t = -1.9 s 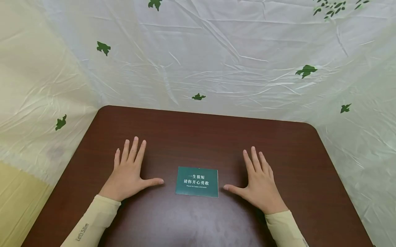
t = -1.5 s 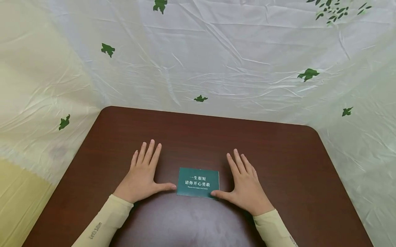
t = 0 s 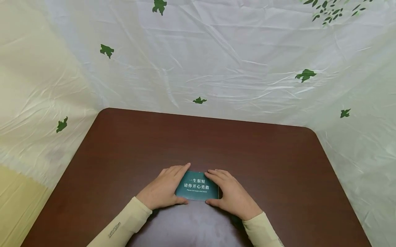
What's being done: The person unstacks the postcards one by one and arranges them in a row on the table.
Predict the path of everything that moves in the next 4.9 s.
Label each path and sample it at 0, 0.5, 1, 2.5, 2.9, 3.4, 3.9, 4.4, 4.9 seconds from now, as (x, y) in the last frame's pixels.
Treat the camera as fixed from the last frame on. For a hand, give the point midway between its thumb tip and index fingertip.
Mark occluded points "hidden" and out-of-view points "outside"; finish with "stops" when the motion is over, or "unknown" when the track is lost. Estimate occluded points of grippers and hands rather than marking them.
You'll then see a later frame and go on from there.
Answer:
teal postcard with two lines of white text: (197, 186) (196, 186) (190, 179) (132, 150) stops
left hand: (197, 181) (197, 181) (190, 173) (135, 147) (132, 147) (132, 147) (132, 147) (147, 144) (194, 178)
right hand: (212, 186) (212, 186) (204, 180) (148, 150) (146, 149) (146, 150) (147, 149) (173, 150) (206, 177)

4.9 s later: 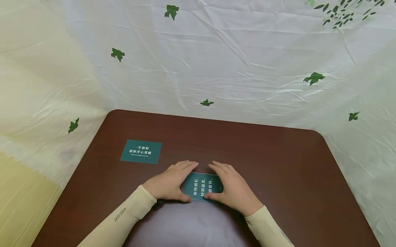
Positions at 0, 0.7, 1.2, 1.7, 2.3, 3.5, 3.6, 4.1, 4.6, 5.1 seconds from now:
teal postcard with three lines of white text: (204, 187) (205, 186) (204, 187) (201, 183) (186, 168) (174, 155) stops
left hand: (202, 179) (203, 181) (203, 181) (201, 177) (186, 162) (176, 151) (176, 151) (174, 152) (175, 152) (197, 163)
right hand: (213, 178) (217, 186) (218, 186) (215, 182) (199, 167) (190, 155) (189, 155) (188, 155) (188, 155) (209, 167)

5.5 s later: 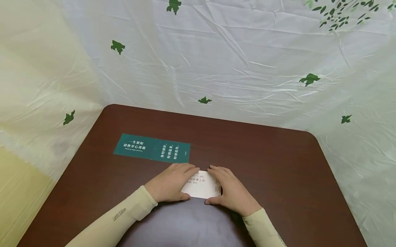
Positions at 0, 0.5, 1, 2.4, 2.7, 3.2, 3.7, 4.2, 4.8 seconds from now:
cream postcard with red text: (200, 185) (202, 184) (206, 179) (208, 157) stops
left hand: (201, 181) (197, 180) (201, 174) (204, 154) (205, 154) unknown
right hand: (213, 183) (214, 184) (217, 179) (219, 158) (219, 158) (219, 158) (219, 158) (220, 158) (216, 184)

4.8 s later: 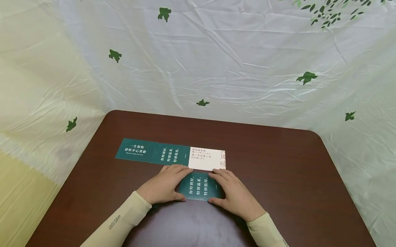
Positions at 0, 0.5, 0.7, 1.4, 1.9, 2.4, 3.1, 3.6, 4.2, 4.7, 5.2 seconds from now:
teal postcard with three lines of white text: (201, 186) (201, 187) (201, 187) (200, 187) (206, 187) (229, 173) (248, 161) (246, 163) stops
left hand: (197, 183) (197, 184) (197, 184) (197, 182) (202, 180) (224, 167) (243, 159) (242, 159) (238, 158) (212, 174) (202, 183)
right hand: (215, 185) (215, 187) (214, 187) (214, 188) (219, 187) (240, 173) (258, 162) (257, 162) (255, 159) (218, 178) (211, 188)

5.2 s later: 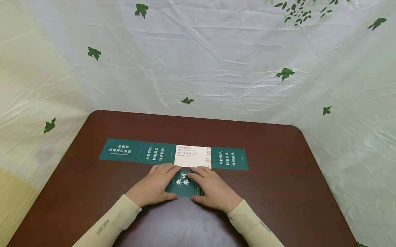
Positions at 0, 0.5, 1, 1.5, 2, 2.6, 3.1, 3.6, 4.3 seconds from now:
teal postcard with large white calligraphy: (185, 183) (185, 184) (184, 184) (184, 184) (183, 184) (183, 184) (186, 185) (206, 180) (255, 158)
left hand: (187, 180) (185, 181) (185, 181) (185, 181) (186, 184) (187, 184) (189, 185) (210, 179) (258, 157)
right hand: (196, 184) (196, 185) (196, 184) (196, 184) (196, 184) (196, 184) (197, 185) (219, 179) (266, 158)

